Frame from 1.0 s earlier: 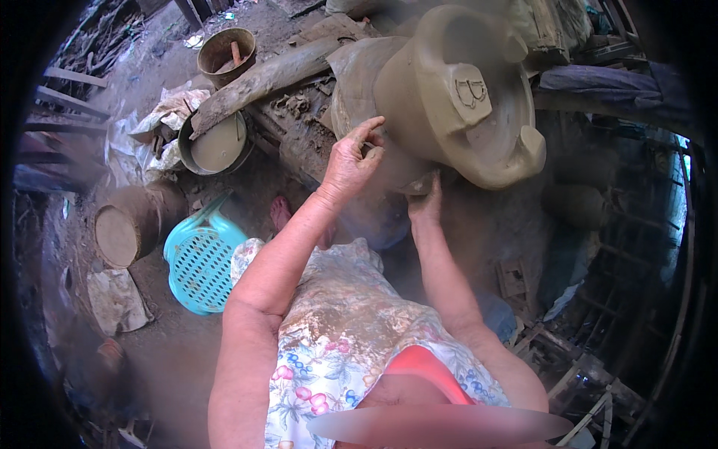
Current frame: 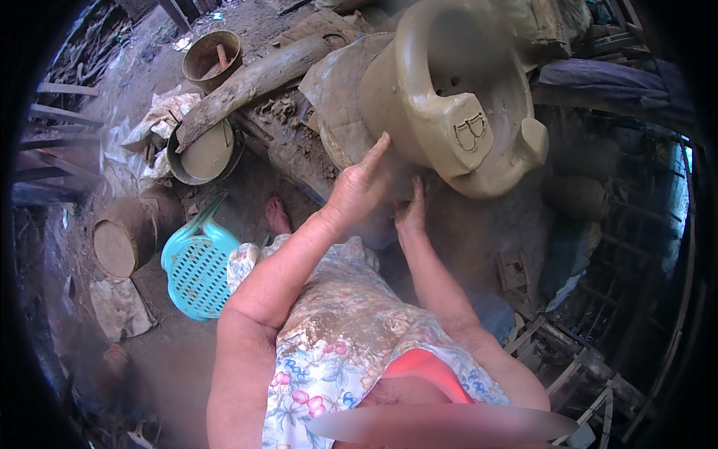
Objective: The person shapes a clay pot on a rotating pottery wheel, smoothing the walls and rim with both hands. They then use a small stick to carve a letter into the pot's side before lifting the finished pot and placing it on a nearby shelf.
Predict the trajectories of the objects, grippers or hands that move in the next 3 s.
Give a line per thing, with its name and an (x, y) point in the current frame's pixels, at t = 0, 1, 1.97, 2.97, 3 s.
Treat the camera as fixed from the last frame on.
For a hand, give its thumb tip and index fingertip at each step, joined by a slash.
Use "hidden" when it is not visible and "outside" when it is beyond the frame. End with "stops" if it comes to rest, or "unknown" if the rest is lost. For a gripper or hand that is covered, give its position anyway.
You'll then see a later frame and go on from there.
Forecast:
left hand: (377, 181)/(383, 136) (365, 160)/(356, 161) (371, 164)/(369, 126) (397, 185)/(401, 180) (392, 192)/(395, 188)
right hand: (414, 179)/(423, 171) (439, 175)/(428, 165) (432, 174)/(419, 164) (443, 173)/(432, 168) (443, 173)/(433, 168)

